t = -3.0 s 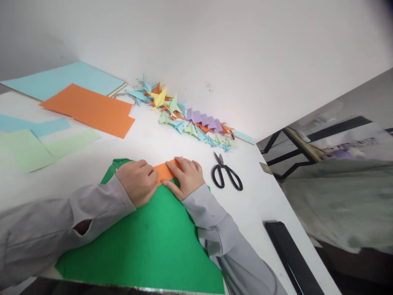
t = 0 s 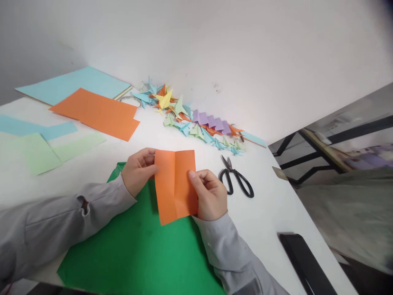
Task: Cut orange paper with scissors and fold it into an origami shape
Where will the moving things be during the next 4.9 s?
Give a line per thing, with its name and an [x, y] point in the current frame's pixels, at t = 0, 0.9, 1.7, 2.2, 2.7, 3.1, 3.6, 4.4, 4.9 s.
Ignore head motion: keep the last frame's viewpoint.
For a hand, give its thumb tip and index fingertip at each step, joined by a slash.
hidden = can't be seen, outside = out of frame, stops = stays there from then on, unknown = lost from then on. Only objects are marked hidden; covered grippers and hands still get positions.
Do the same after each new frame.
small creased orange paper: [176, 186] [177, 170] stops
left hand: [165, 168]/[165, 155] [169, 156]/[177, 147] [172, 158]/[177, 153] [172, 155]/[174, 150] stops
right hand: [189, 171]/[193, 182] [186, 160]/[186, 149] [186, 162]/[179, 153] [188, 162]/[179, 155] [191, 162]/[180, 147] [189, 161]/[178, 154] stops

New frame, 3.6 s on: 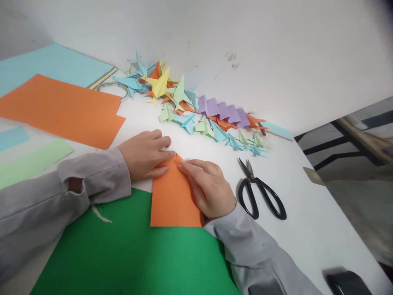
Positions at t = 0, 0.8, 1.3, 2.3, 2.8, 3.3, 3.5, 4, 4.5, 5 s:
left hand: [168, 168]/[171, 156] [168, 168]/[171, 157] [168, 168]/[171, 157] [168, 168]/[171, 156] [168, 167]/[175, 151] [169, 168]/[177, 155] [168, 168]/[177, 155] [170, 168]/[176, 155] [170, 169]/[176, 155] [169, 173]/[180, 167]

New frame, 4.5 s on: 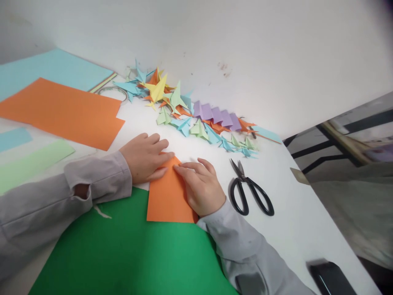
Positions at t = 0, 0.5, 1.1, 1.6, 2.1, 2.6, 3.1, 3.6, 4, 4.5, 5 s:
left hand: [167, 168]/[173, 156] [167, 173]/[177, 167] [164, 176]/[180, 172] [164, 176]/[181, 173] [163, 176]/[175, 171] [163, 177]/[173, 169] [163, 180]/[176, 172] [164, 174]/[174, 173] [166, 174]/[171, 175] [165, 173]/[174, 171] [177, 189]/[184, 169]
right hand: [189, 177]/[174, 167] [189, 178]/[175, 167] [187, 175]/[175, 167] [188, 175]/[175, 167] [187, 174]/[175, 167] [187, 175]/[175, 168] [188, 173]/[176, 168] [186, 174]/[176, 167] [169, 179]/[175, 159] [180, 187]/[186, 175] [184, 184]/[182, 176]

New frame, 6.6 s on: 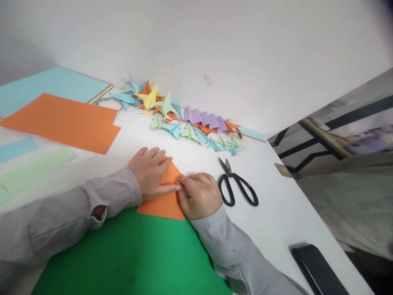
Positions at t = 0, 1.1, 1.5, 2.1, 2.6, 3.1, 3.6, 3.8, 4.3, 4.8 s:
small creased orange paper: [165, 193] [168, 185] [167, 189] [171, 189] stops
left hand: [179, 186]/[172, 158] [160, 162]/[155, 150] [164, 172]/[171, 156] [165, 182]/[170, 168] [167, 183]/[172, 170] stops
right hand: [179, 182]/[178, 181] [174, 170]/[167, 162] [169, 173]/[165, 163] [170, 173]/[169, 162] [176, 168]/[170, 161] stops

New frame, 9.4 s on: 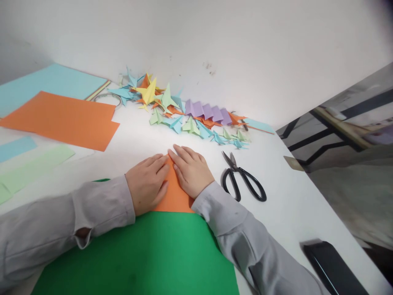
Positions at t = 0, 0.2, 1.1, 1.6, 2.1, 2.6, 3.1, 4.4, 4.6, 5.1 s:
left hand: [168, 180]/[172, 166] [168, 182]/[173, 162] [169, 181]/[172, 161] [170, 181]/[172, 161] [163, 190]/[161, 168] [164, 161]/[165, 165] [163, 164]/[168, 162] [166, 165]/[171, 161] stops
right hand: [176, 164]/[169, 151] [175, 165]/[168, 151] [175, 165]/[169, 150] [175, 164]/[168, 150] [175, 165]/[169, 151] [175, 165]/[170, 150] [178, 168]/[174, 158] [179, 175]/[172, 163] unknown

